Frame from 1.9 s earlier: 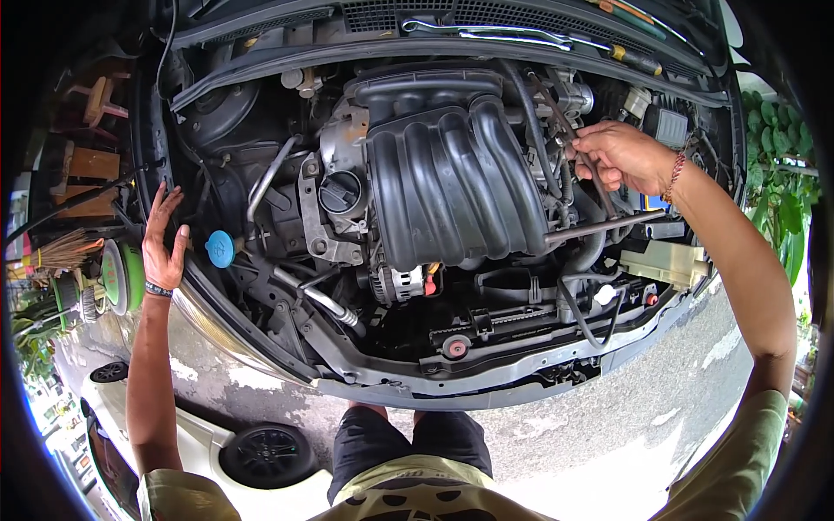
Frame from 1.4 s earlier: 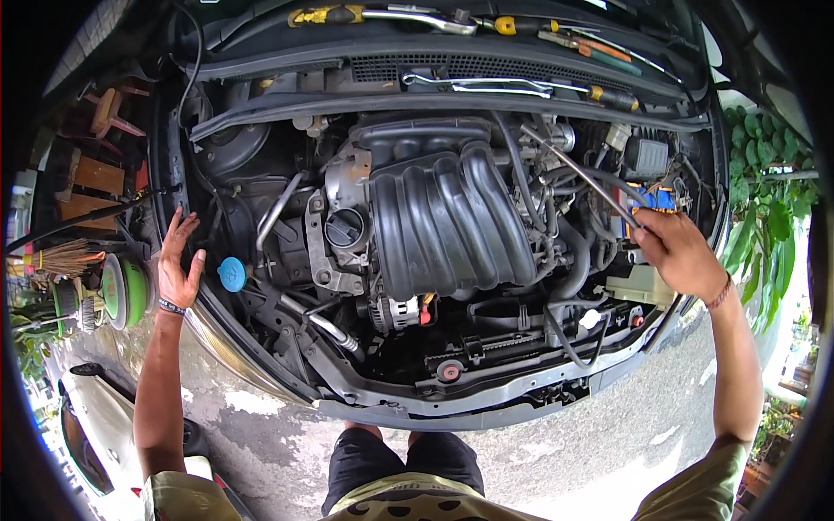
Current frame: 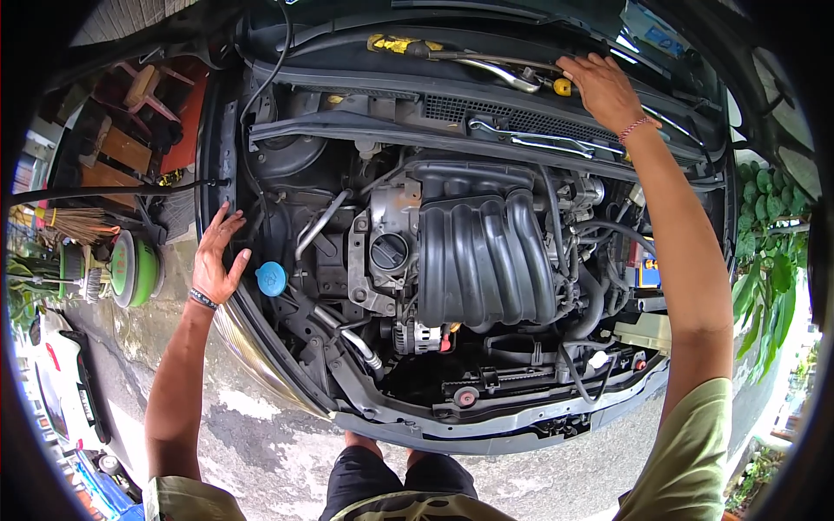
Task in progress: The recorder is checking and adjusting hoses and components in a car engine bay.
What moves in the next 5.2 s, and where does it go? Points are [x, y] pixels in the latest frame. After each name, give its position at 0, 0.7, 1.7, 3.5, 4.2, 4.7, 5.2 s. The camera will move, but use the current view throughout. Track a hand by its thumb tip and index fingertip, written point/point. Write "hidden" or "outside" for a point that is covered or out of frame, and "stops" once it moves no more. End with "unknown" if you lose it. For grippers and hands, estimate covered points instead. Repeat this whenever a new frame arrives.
long dark T-handle wrench: [502, 59] [491, 59] hidden [518, 66] stops
small metal bolt: hidden hidden hidden [614, 169] [593, 135] hidden hidden
right hand: [576, 74]/[564, 59] [559, 74]/[561, 60] [540, 148]/[546, 138] [602, 177]/[609, 168] [602, 120]/[582, 118] [551, 147]/[553, 139] [573, 140]/[574, 133]

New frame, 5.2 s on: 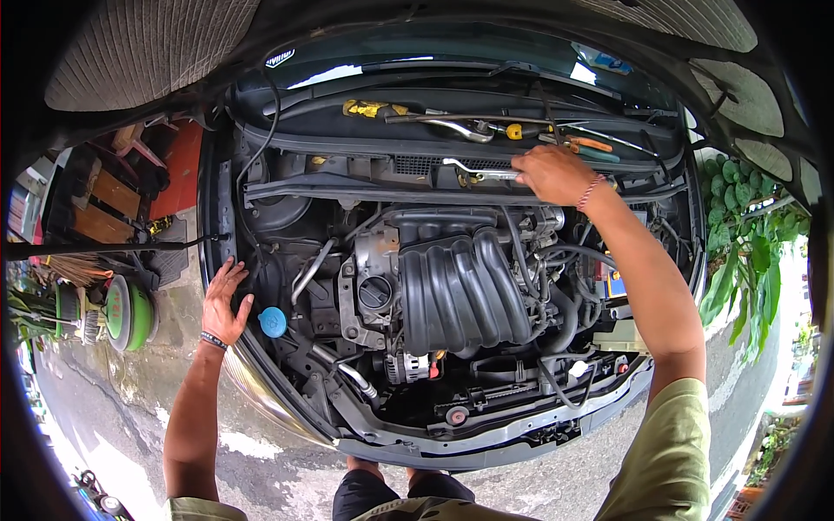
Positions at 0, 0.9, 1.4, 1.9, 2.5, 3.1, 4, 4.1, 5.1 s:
bunch of silver wrenches: [502, 173] [578, 135] stops
left hand: [248, 297]/[245, 273] [245, 299]/[240, 273] [249, 297]/[246, 273] [257, 290]/[248, 266] [248, 320]/[240, 303] [502, 280]/[504, 265] [502, 270]/[492, 251] [499, 272]/[490, 252] [495, 230]/[498, 229]
right hand: [526, 178]/[528, 171] [525, 184]/[518, 171] [535, 209]/[540, 215] [538, 308]/[540, 291] [537, 432]/[543, 413] [611, 287]/[603, 264] [512, 161]/[509, 149] [509, 162]/[505, 150] [487, 176]/[485, 157]

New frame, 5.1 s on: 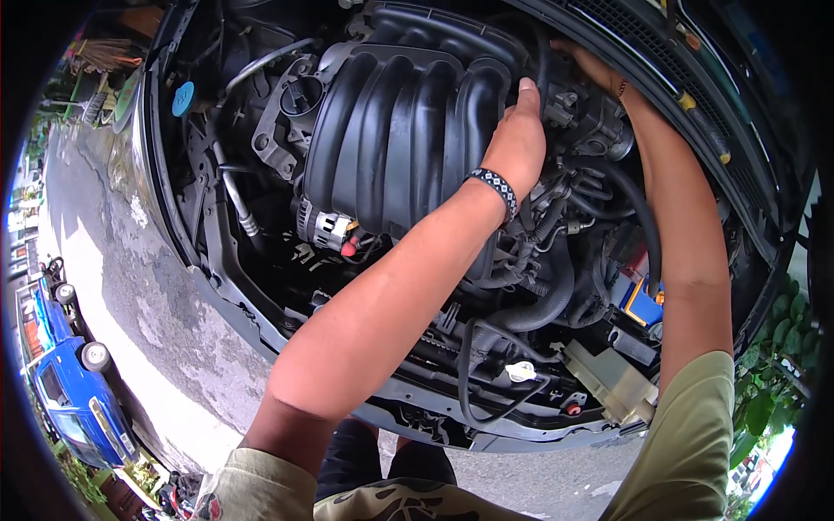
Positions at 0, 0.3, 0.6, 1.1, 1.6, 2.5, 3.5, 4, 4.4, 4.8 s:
small metal bolt: hidden hidden hidden hidden hidden [509, 134] [551, 429] [547, 484] [477, 484] [398, 485]
left hand: [520, 85]/[533, 105] [535, 93]/[557, 111] [526, 94]/[538, 94] [517, 92]/[541, 100] [514, 78]/[523, 102] [506, 127]/[495, 139] [284, 266]/[279, 238] [298, 389]/[305, 375] [251, 374]/[252, 368] [310, 365]/[312, 359]
right hand: [552, 37]/[564, 23] [565, 27]/[571, 20] [585, 43]/[591, 37] [571, 56]/[580, 51] [561, 66]/[574, 61] [582, 159]/[575, 121] [630, 117]/[625, 93] [536, 489]/[551, 480] [467, 485]/[478, 479] [350, 508]/[355, 504]

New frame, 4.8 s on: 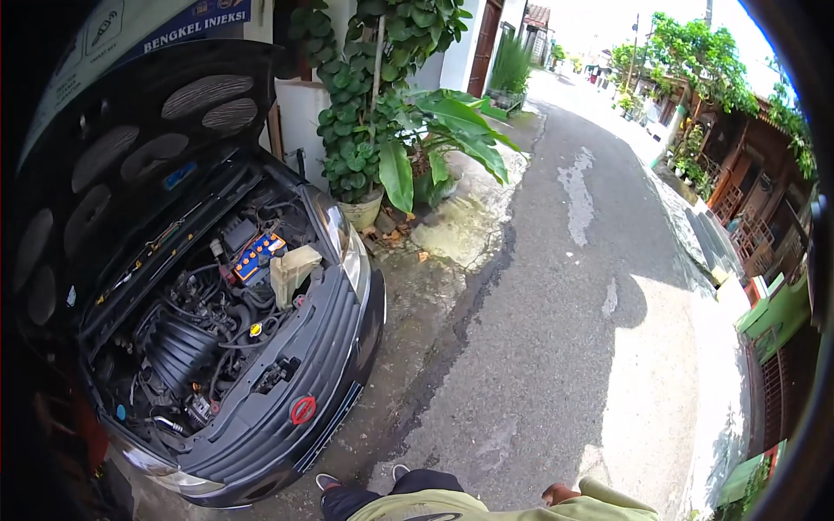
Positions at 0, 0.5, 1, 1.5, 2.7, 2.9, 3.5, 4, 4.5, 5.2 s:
small metal bolt: [424, 439] [472, 499] hidden hidden [362, 493] [345, 512] hidden hidden hidden hidden
left hand: [304, 484]/[304, 484] [263, 505]/[263, 502] outside outside outside outside outside outside unknown
right hand: [544, 496]/[541, 492] [467, 494]/[468, 493] [479, 506]/[478, 507] [388, 448]/[385, 452] [353, 491]/[352, 490] [334, 507]/[336, 505] [353, 512]/[359, 518] [298, 500]/[306, 504] [204, 512]/[213, 517] [201, 437]/[203, 433]

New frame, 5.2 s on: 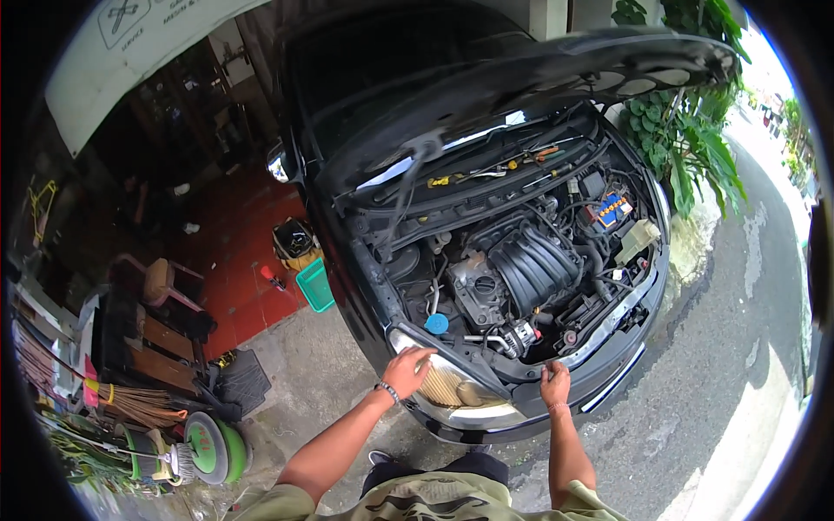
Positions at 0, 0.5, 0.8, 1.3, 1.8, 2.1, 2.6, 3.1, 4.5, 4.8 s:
small metal bolt: hidden hidden hidden hidden hidden hidden hidden hidden [345, 322] [324, 301]
left hand: [426, 362]/[430, 351] [462, 177]/[462, 172] [456, 171]/[454, 171] [463, 160]/[457, 160] [463, 162]/[463, 155] [457, 168]/[458, 161] [518, 305]/[512, 317] [299, 434]/[301, 434] [211, 349]/[211, 350] [209, 291]/[209, 293]
right hand: [542, 368]/[545, 364] [539, 358]/[540, 359] [537, 362]/[539, 358] [539, 364]/[540, 358] [539, 366]/[540, 361] [539, 366]/[540, 360] [542, 358]/[541, 357] [497, 412]/[501, 398] [337, 323]/[343, 325] [323, 301]/[324, 301]

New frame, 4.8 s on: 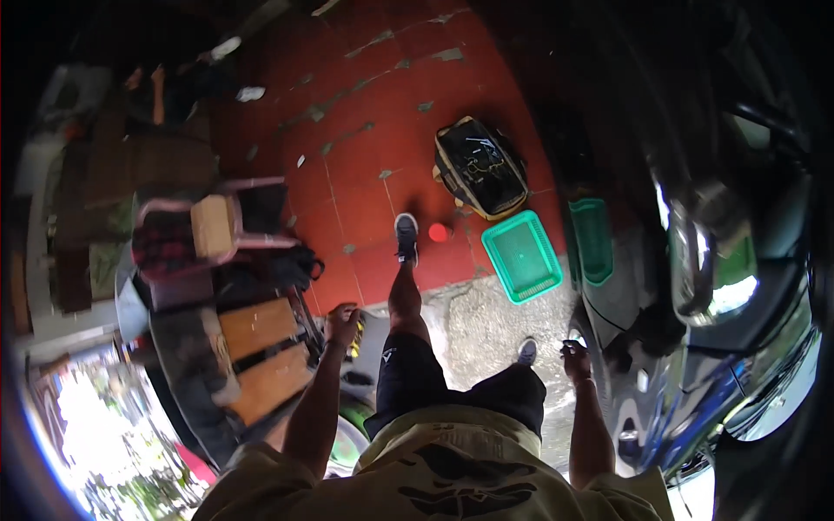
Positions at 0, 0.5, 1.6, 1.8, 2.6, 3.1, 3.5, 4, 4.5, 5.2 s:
small metal bolt: [566, 346] [496, 247] [519, 197] [518, 198] [516, 201] [513, 204] [513, 204] [523, 202] hidden hidden
short chrome socket: hidden hidden [512, 200] [512, 200] [508, 202] [505, 204] [505, 205] [505, 182] hidden hidden
left hand: [356, 309]/[355, 306] [475, 159]/[481, 156] [511, 195]/[514, 203] [511, 194]/[514, 202] [505, 197]/[511, 207] [505, 198]/[509, 208] [505, 199]/[509, 209] [509, 177]/[508, 187] [483, 153]/[489, 153] [487, 157]/[489, 154]
right hand: [565, 348]/[563, 342] [498, 250]/[499, 243] [515, 205]/[518, 196] [516, 204]/[518, 195] [516, 204]/[514, 201] [512, 205]/[512, 206] [513, 203]/[512, 207] [521, 206]/[522, 204] [510, 214]/[510, 207] [500, 172]/[500, 171]

